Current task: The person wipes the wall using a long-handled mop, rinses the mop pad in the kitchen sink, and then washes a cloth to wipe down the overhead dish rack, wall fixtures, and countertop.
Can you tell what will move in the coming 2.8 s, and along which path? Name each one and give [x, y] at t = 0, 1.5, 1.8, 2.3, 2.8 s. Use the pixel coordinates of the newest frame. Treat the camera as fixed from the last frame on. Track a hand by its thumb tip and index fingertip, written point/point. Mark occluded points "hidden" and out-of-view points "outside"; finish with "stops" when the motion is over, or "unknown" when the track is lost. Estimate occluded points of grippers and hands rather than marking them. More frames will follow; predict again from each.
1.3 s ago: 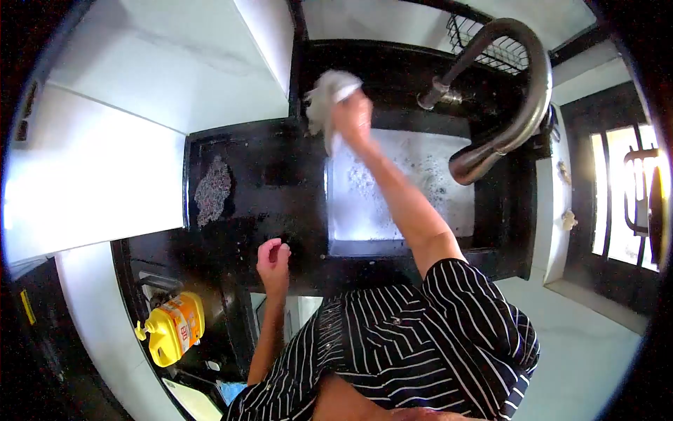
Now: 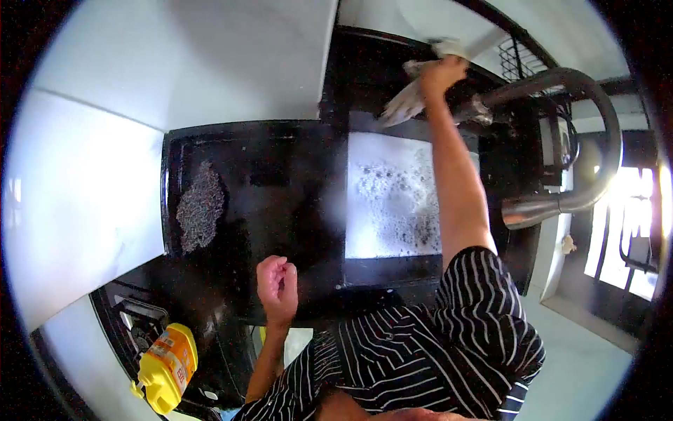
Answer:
white cleaning cloth: [421, 80] [355, 81] [392, 115] [374, 102] [372, 112]
left hand: [291, 269]/[284, 260] [297, 262]/[292, 253] [297, 260]/[291, 253] [299, 257]/[294, 248] [301, 256]/[296, 247]
right hand: [434, 58]/[441, 50] [358, 88]/[358, 77] [397, 120]/[398, 110] [374, 118]/[367, 104] [364, 117]/[364, 104]

